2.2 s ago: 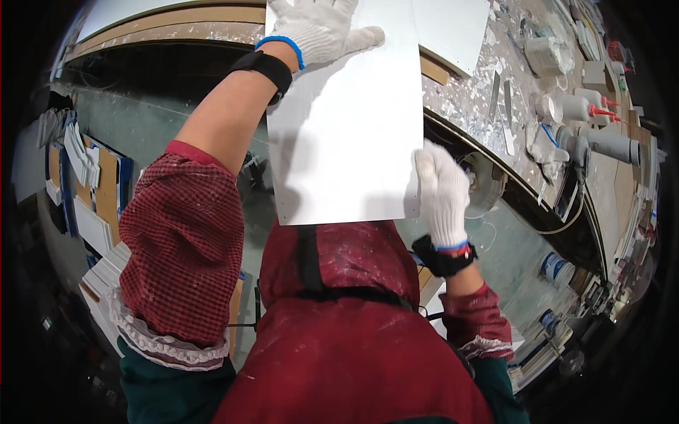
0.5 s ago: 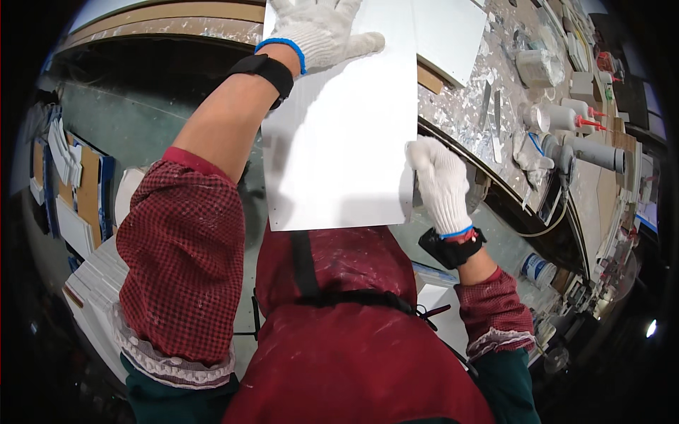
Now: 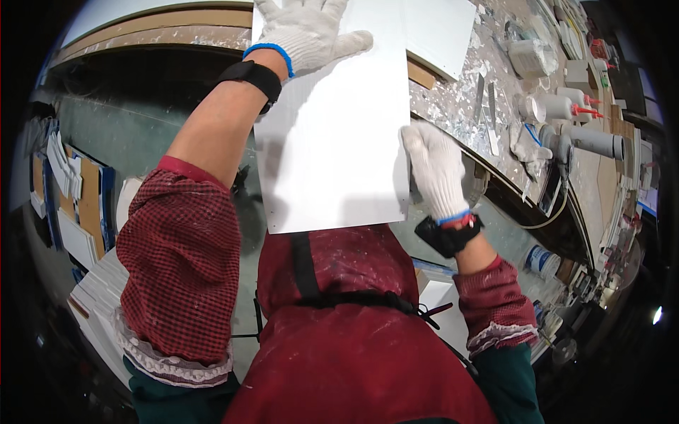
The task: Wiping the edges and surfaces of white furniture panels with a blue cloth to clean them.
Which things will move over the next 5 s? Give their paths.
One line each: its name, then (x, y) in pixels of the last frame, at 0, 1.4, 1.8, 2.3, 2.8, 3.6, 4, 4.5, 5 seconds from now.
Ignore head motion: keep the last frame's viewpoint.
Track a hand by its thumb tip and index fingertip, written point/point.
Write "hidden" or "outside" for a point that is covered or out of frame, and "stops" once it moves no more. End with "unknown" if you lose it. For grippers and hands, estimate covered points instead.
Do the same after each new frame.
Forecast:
long white furniture panel: (333, 76) (322, 58) (326, 63) (331, 65) stops
white wiping cloth with blue trim: hidden (530, 163) (389, 219) (396, 166) (393, 113) (402, 152) (409, 160) (389, 67) (392, 78)
left hand: (366, 24)/(336, 2) (351, 38)/outside (356, 42)/outside (362, 43)/outside (362, 36)/outside (366, 32)/outside (364, 28)/outside (375, 18)/outside (377, 30)/outside
right hand: (406, 126)/(405, 131) (525, 162)/(528, 156) (387, 227)/(394, 216) (398, 165)/(400, 160) (397, 118)/(401, 118) (411, 154)/(412, 149) (417, 161)/(416, 155) (401, 69)/(401, 64) (406, 81)/(404, 76)

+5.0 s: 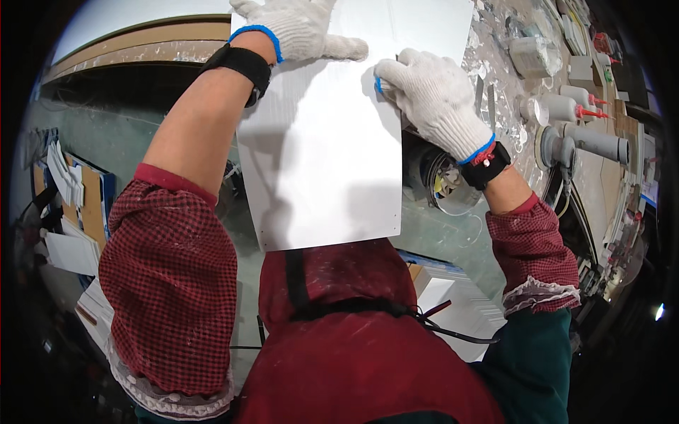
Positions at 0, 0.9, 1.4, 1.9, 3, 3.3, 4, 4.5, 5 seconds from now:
long white furniture panel: (318, 81) (316, 77) (311, 72) (311, 69) (299, 67) (326, 65) (298, 48) (224, 40) (219, 56)
white wiping cloth with blue trim: (381, 87) (381, 177) (378, 206) (377, 220) (421, 253) (433, 235) (430, 229) (434, 225) (384, 195)
left hand: (362, 38)/outside (342, 46)/outside (337, 54)/outside (339, 53)/outside (328, 49)/outside (348, 188)/(335, 140) (307, 205)/(328, 192) (211, 201)/(235, 173) (229, 182)/(252, 162)
right hand: (396, 90)/(394, 84) (394, 176)/(390, 171) (394, 201)/(394, 198) (392, 219)/(387, 211) (422, 256)/(423, 246) (433, 233)/(432, 221) (428, 225)/(425, 214) (432, 220)/(429, 212) (381, 188)/(375, 174)

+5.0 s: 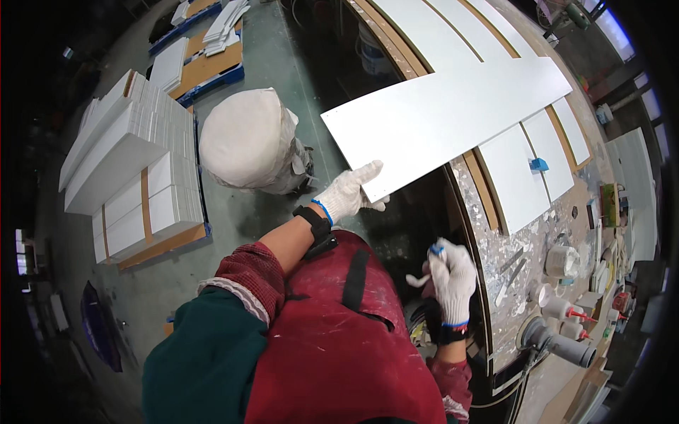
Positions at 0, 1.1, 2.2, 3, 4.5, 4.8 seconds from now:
long white furniture panel: (446, 114) (432, 116) (434, 128) (431, 127) (432, 131) (440, 133)
white wiping cloth with blue trim: (433, 261) (396, 215) (440, 189) (442, 186) (399, 210) (441, 181)
left hand: (376, 161)/(387, 172) (395, 184)/(403, 194) (404, 192)/(409, 195) (402, 193)/(407, 201) (390, 204)/(394, 206) (387, 199)/(393, 208)
right hand: (436, 254)/(440, 245) (397, 217)/(404, 207) (435, 187)/(437, 187) (436, 191)/(439, 190) (410, 213)/(412, 210) (446, 185)/(448, 183)

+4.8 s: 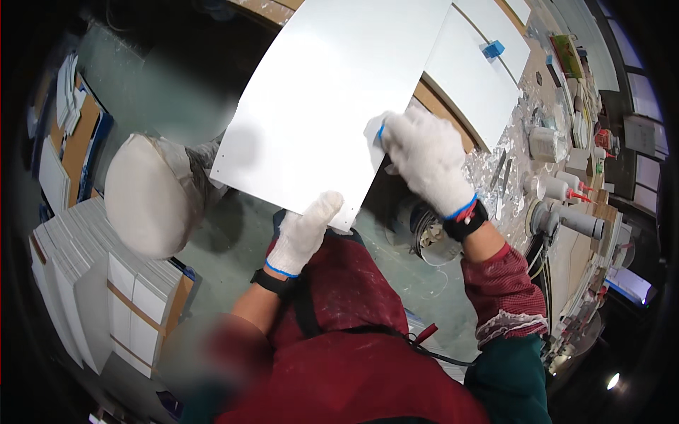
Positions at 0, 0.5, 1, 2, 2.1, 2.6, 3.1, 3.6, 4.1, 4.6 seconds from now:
long white furniture panel: (348, 66) (354, 61) (356, 52) (360, 43) (362, 41) (355, 53) (355, 57) (363, 78) (356, 79) (350, 78)
white wiping cloth with blue trim: (384, 139) (399, 101) (394, 95) (341, 290) (341, 292) (359, 226) (374, 189) (357, 231) (371, 199) (381, 182)
left hand: (331, 195)/(342, 192) (334, 199)/(344, 187) (329, 190)/(341, 186) (280, 155)/(299, 146) (283, 158)/(301, 148) (300, 168)/(320, 163) (317, 185)/(327, 191) (318, 207)/(324, 198) (318, 203)/(326, 197) (309, 199)/(316, 189)
right hand: (392, 140)/(394, 137) (406, 108)/(404, 109) (401, 106)/(400, 102) (341, 293)/(340, 272) (340, 297)/(340, 277) (361, 217)/(368, 216) (376, 175)/(388, 182) (358, 218)/(371, 221) (376, 190)/(388, 198) (372, 183)/(382, 188)

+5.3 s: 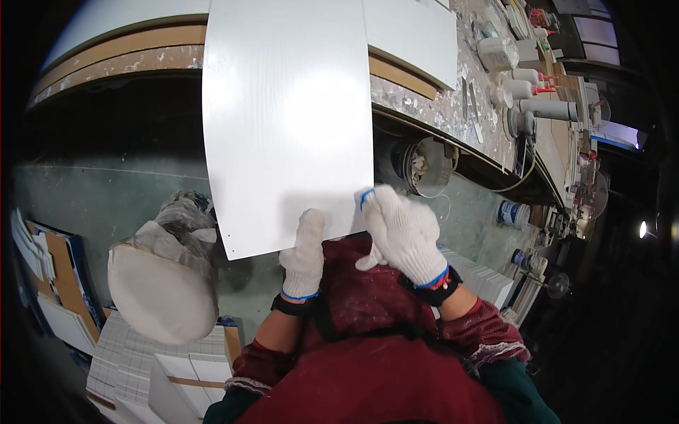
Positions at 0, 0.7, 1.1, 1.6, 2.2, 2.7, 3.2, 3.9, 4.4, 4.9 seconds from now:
white wiping cloth with blue trim: (369, 216) (363, 134) (368, 172) (362, 202) (360, 215) (361, 201) (360, 181) (370, 182) (367, 169) (373, 226)
left hand: (313, 218)/(312, 204) (308, 220)/(297, 202) (312, 221)/(313, 210) (312, 220)/(297, 201) (299, 213)/(310, 192) (300, 206)/(304, 185) (300, 208)/(302, 185) (304, 205)/(309, 187) (304, 206)/(311, 193) (306, 206)/(315, 197)
right hand: (367, 199)/(376, 198) (364, 115)/(377, 125) (367, 153)/(383, 157) (356, 207)/(372, 193) (353, 234)/(373, 209) (364, 186)/(376, 186) (363, 167)/(375, 176) (366, 154)/(382, 160) (366, 142)/(380, 152) (374, 213)/(383, 214)

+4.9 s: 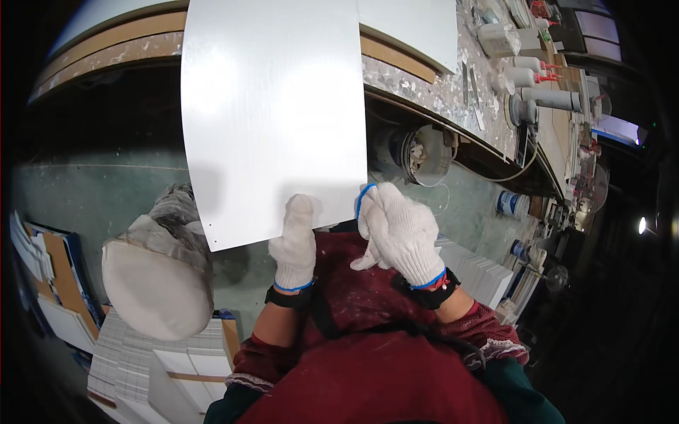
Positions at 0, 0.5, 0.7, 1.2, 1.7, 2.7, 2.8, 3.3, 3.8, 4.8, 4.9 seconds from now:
white wiping cloth with blue trim: (367, 216) (363, 196) (356, 170) (361, 206) (362, 221) (380, 240) (379, 233) (368, 192) (370, 156) (379, 168) (378, 166)
left hand: (296, 195)/(306, 186) (294, 200)/(295, 181) (289, 197)/(291, 173) (293, 201)/(288, 178) (291, 199)/(286, 178) (288, 198)/(293, 175) (298, 198)/(306, 176) (321, 193)/(330, 172) (327, 195)/(334, 178) stops
right hand: (368, 202)/(378, 203) (362, 175)/(373, 180) (358, 148)/(369, 159) (365, 198)/(374, 202) (364, 203)/(377, 208) (381, 224)/(383, 232) (374, 217)/(379, 228) (361, 188)/(369, 184) (360, 155)/(371, 141) (373, 139)/(392, 155) (370, 143)/(391, 155)

